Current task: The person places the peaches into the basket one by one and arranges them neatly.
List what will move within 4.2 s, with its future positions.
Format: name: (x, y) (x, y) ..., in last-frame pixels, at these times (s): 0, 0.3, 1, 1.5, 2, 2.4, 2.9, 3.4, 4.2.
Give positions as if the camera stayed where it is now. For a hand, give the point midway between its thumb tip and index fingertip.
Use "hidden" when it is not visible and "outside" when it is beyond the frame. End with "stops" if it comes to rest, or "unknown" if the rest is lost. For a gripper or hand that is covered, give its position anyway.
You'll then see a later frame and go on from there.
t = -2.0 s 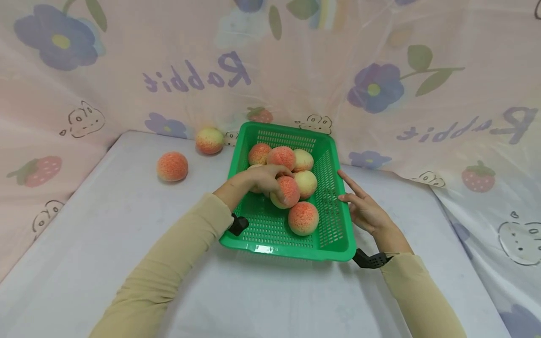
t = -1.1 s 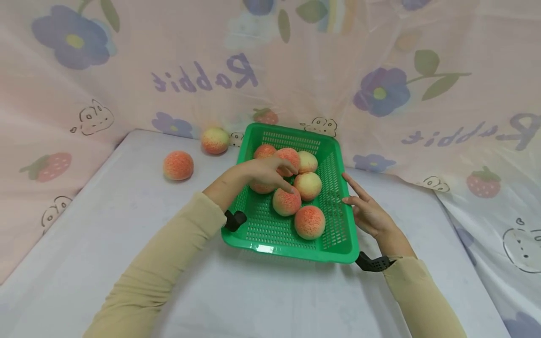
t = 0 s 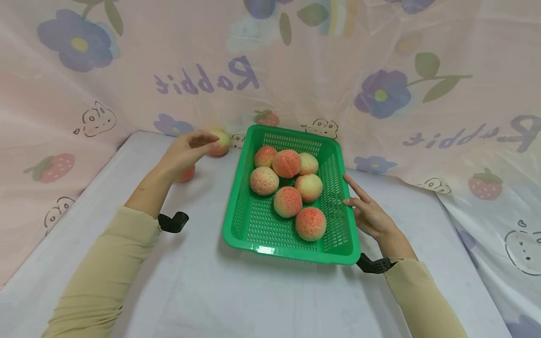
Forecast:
orange-red and yellow peach: (183, 171) (183, 171) (181, 167) (181, 168) (186, 170) (193, 167) (224, 166) (257, 181) (263, 210)
left hand: (220, 142) (200, 143) (191, 154) (188, 160) (193, 162) (201, 158) (233, 160) (265, 180) (261, 172)

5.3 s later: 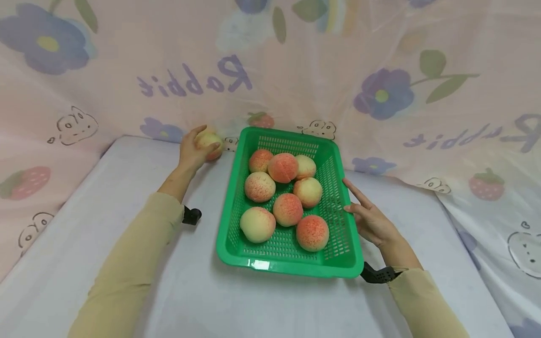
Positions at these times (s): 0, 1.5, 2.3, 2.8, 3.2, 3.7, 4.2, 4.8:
pale yellow peach with red blush: (209, 146) (201, 158) (234, 145) (242, 150) (256, 170) (271, 198) (288, 242) (288, 242)
left hand: (212, 134) (206, 148) (239, 137) (247, 142) (264, 164) (282, 197) (284, 204) (270, 190)

